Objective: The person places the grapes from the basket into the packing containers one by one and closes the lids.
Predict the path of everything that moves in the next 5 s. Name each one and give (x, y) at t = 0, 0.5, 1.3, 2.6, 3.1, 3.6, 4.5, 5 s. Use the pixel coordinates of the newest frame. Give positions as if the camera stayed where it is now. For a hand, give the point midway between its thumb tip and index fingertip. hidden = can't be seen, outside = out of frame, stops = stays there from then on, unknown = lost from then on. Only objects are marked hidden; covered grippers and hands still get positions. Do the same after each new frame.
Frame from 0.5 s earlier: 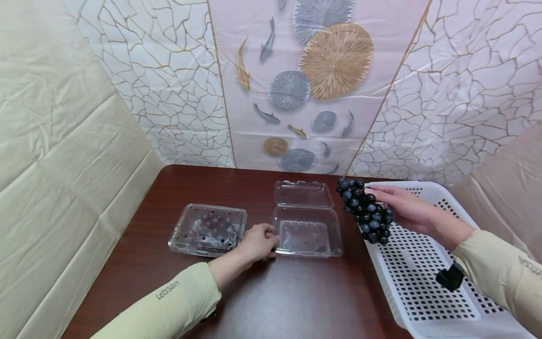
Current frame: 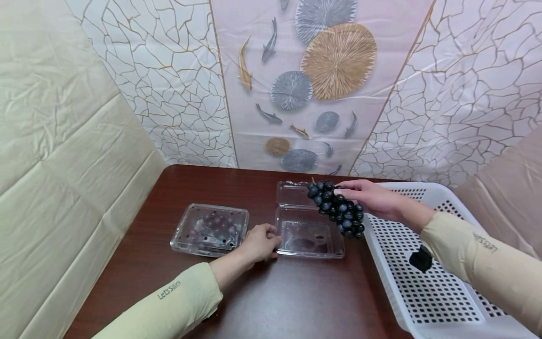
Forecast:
bunch of black grapes: (338, 209) (318, 222) (309, 238) (306, 235) stops
left hand: (285, 234) (285, 234) (286, 234) (285, 232) (285, 224) (285, 203) (287, 198) (285, 197)
right hand: (338, 192) (316, 207) (307, 223) (330, 231) (346, 256) (337, 264) stops

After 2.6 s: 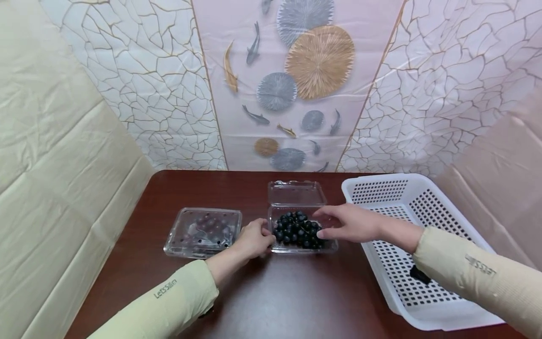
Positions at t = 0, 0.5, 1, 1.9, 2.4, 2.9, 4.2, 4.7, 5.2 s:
left hand: (277, 229) (277, 221) (276, 201) (277, 196) (275, 195) (279, 186) (288, 210) (291, 226) (291, 227)
right hand: (320, 225) (336, 248) (327, 256) (327, 259) (328, 258) (327, 258) (340, 251) (339, 249) (331, 246)

